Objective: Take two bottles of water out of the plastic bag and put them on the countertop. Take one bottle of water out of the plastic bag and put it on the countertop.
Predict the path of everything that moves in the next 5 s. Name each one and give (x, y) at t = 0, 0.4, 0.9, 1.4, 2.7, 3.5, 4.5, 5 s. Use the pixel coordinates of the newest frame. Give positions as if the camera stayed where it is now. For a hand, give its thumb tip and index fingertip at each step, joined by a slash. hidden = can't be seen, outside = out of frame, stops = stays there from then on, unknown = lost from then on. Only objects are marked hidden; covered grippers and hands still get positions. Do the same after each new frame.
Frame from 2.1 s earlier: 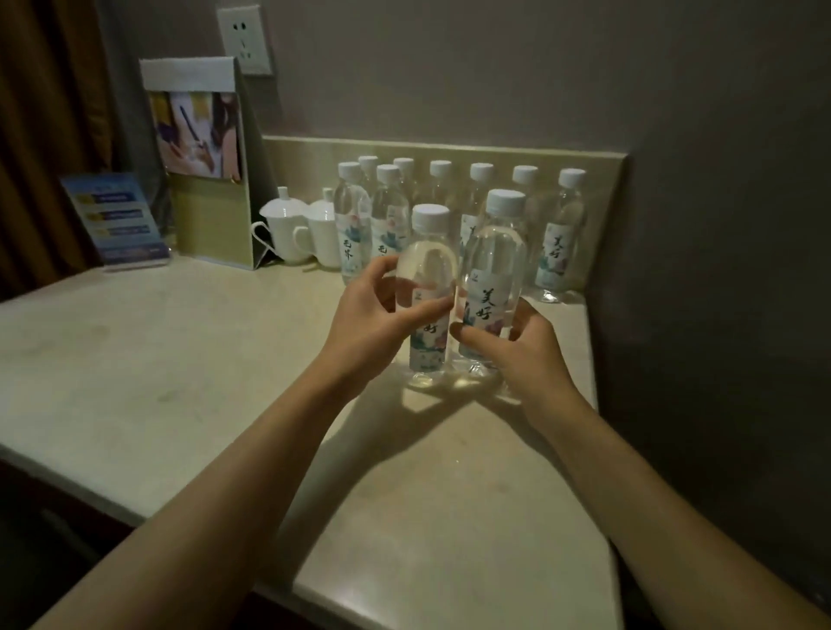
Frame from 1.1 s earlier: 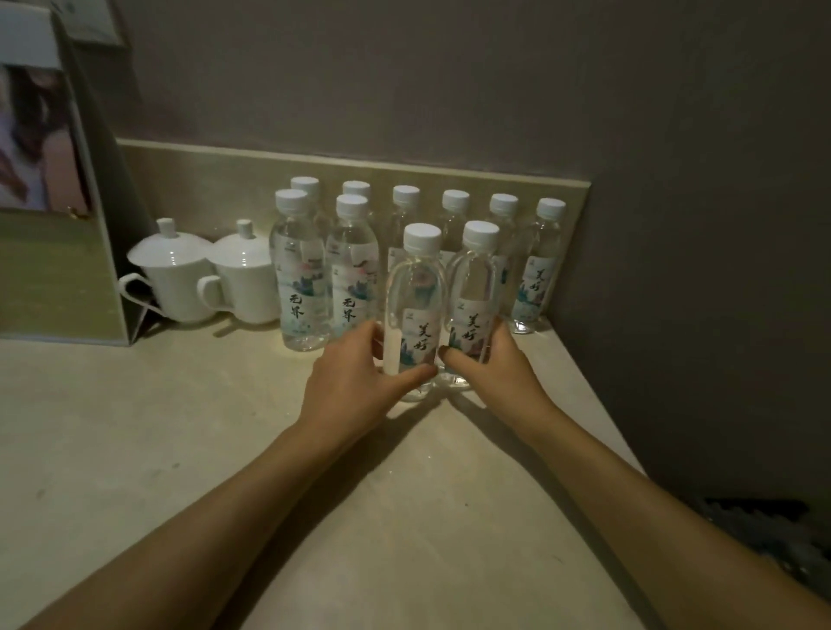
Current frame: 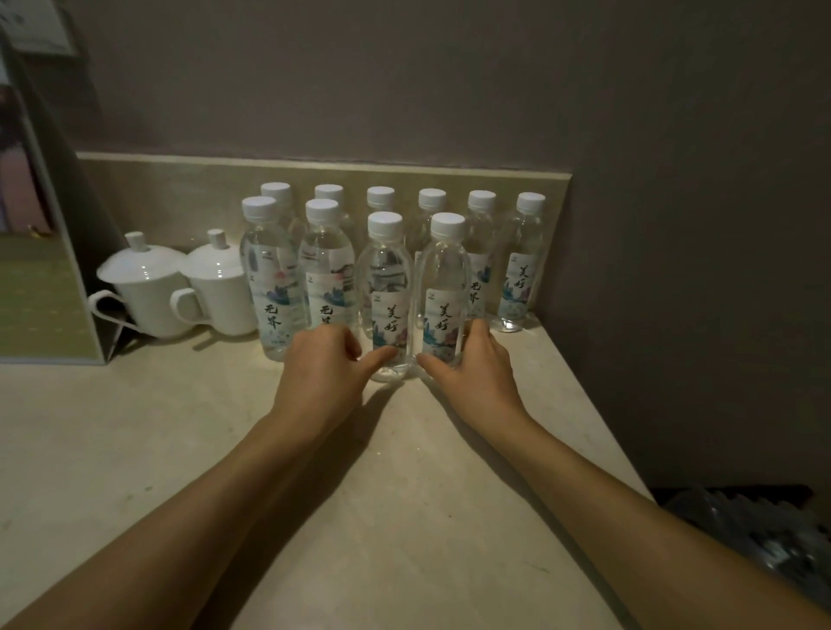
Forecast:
clear water bottle with white cap: (387, 299) (385, 290) (384, 285) (385, 281) (382, 281) (380, 280) (388, 285) (388, 285)
clear water bottle with white cap: (441, 295) (439, 289) (438, 284) (437, 281) (432, 282) (432, 280) (441, 285) (441, 285)
left hand: (390, 347)/(366, 358) (384, 337)/(371, 349) (386, 327)/(368, 342) (393, 323)/(367, 335) (394, 325)/(365, 330) (402, 325)/(366, 337) (499, 353)/(475, 395) outside
right hand: (418, 352)/(453, 328) (417, 344)/(447, 320) (414, 335)/(449, 308) (415, 330)/(447, 306) (410, 329)/(450, 302) (410, 329)/(452, 302) (499, 352)/(508, 327) outside

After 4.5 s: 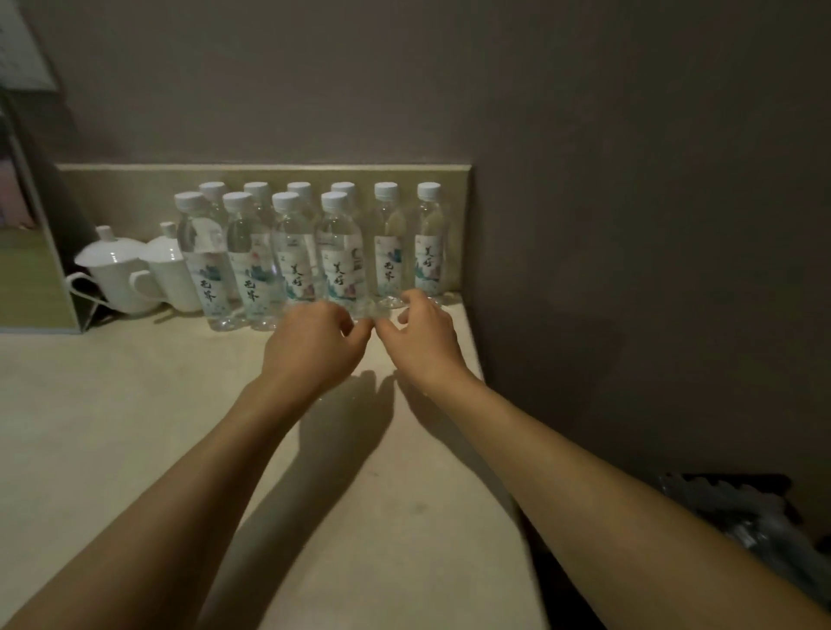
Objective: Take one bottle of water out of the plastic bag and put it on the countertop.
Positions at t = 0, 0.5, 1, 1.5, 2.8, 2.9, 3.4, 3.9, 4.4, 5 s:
clear water bottle with white cap: hidden hidden (733, 544) (733, 544) (737, 555) (733, 555) (736, 547) (760, 545) (755, 541) (750, 435)
left hand: (372, 311)/(356, 347) (728, 341)/(693, 365) outside (772, 529)/(776, 540) (745, 558)/(722, 554) (748, 553)/(724, 550) (759, 528)/(738, 543) (760, 513)/(757, 540) (775, 508)/(777, 540) (795, 463)/(731, 436)
right hand: (377, 312)/(398, 294) (729, 368)/(734, 382) outside (821, 519)/(821, 515) (772, 544)/(762, 532) (772, 544)/(761, 531) (782, 524)/(762, 530) (785, 522)/(767, 545) (766, 500)/(752, 518) (768, 397)/(766, 409)

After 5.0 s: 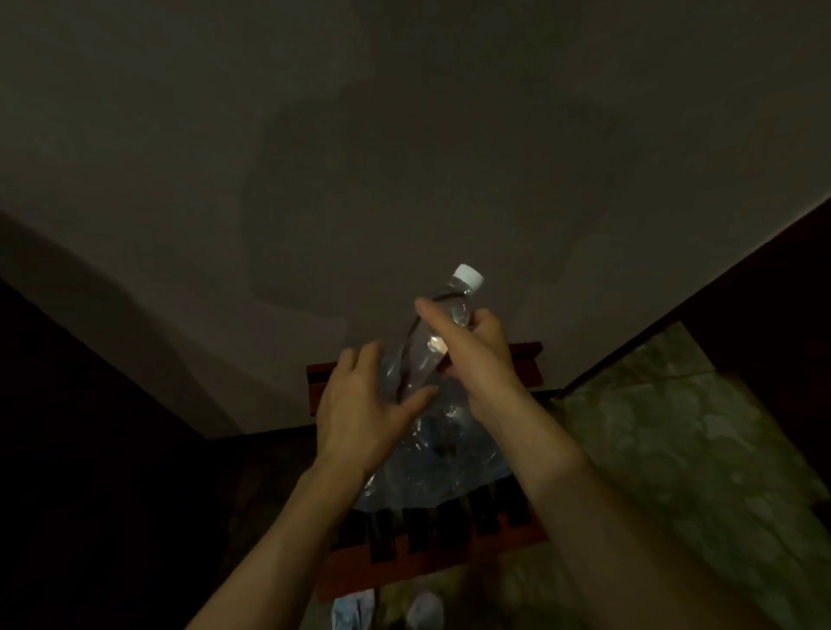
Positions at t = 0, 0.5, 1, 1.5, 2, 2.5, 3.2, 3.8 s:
clear water bottle with white cap: (430, 338) (291, 334) outside hidden outside outside outside outside
left hand: (435, 389)/(388, 348) (281, 436)/(254, 357) unknown
right hand: (415, 300)/(436, 310) (285, 390)/(271, 394) unknown

